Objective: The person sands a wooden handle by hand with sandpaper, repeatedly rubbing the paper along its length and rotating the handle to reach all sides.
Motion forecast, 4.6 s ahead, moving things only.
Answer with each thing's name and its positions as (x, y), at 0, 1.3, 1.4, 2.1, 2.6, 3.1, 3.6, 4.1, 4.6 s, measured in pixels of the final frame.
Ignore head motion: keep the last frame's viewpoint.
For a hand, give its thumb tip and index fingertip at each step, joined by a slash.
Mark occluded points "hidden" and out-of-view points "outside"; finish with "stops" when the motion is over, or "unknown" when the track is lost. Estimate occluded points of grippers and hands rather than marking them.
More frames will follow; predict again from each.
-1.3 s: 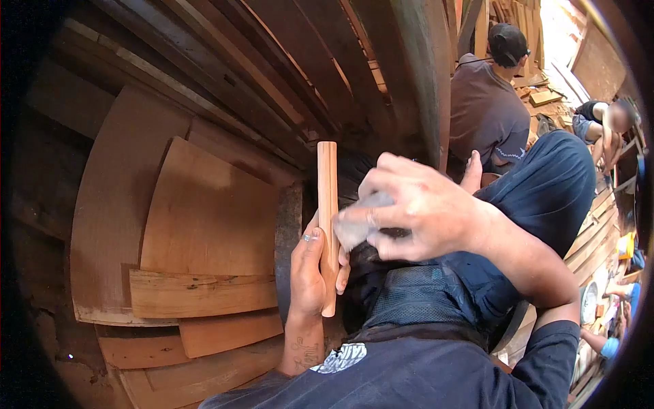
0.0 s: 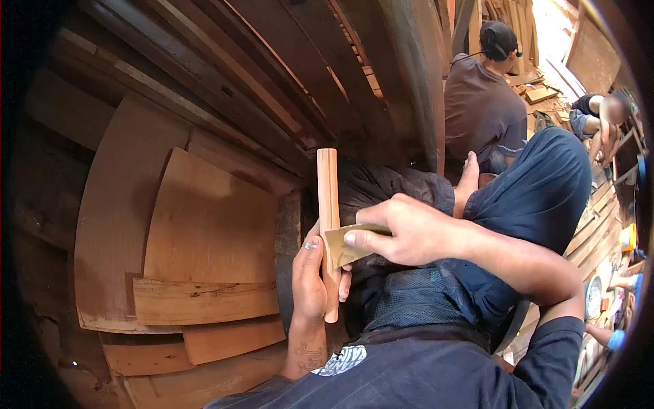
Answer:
folded piece of sandpaper: (349, 243) (351, 184) (353, 178) (335, 218) (333, 264) (344, 195) (342, 234) (344, 221) (345, 222)
left hand: (310, 234)/(334, 216) (324, 239)/(332, 211) (326, 236)/(337, 208) (273, 241)/(330, 212) (267, 240)/(327, 208) (272, 241)/(340, 218) (283, 237)/(334, 213) stops
right hand: (351, 237)/(373, 240) (360, 184)/(370, 188) (367, 177)/(369, 167) (355, 243)/(341, 221) (358, 276)/(340, 267) (367, 222)/(348, 209) (368, 252)/(337, 238) (372, 235)/(343, 224) (373, 237)/(344, 226)

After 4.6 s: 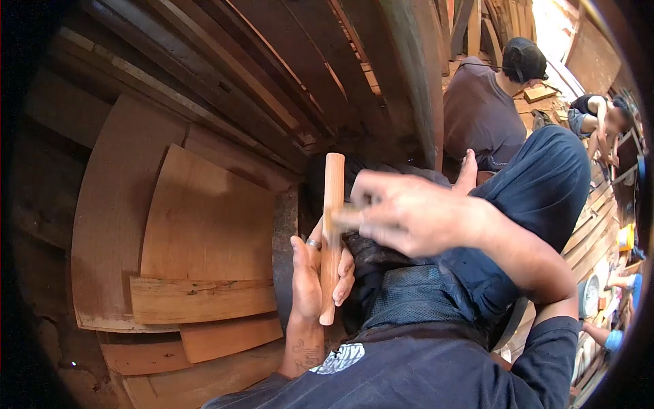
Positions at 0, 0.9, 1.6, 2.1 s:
folded piece of sandpaper: (343, 219) (343, 209) (341, 217) (341, 252)
right hand: (372, 234)/(342, 223) (373, 223)/(341, 202) (368, 241)/(335, 226) (359, 267)/(332, 251)

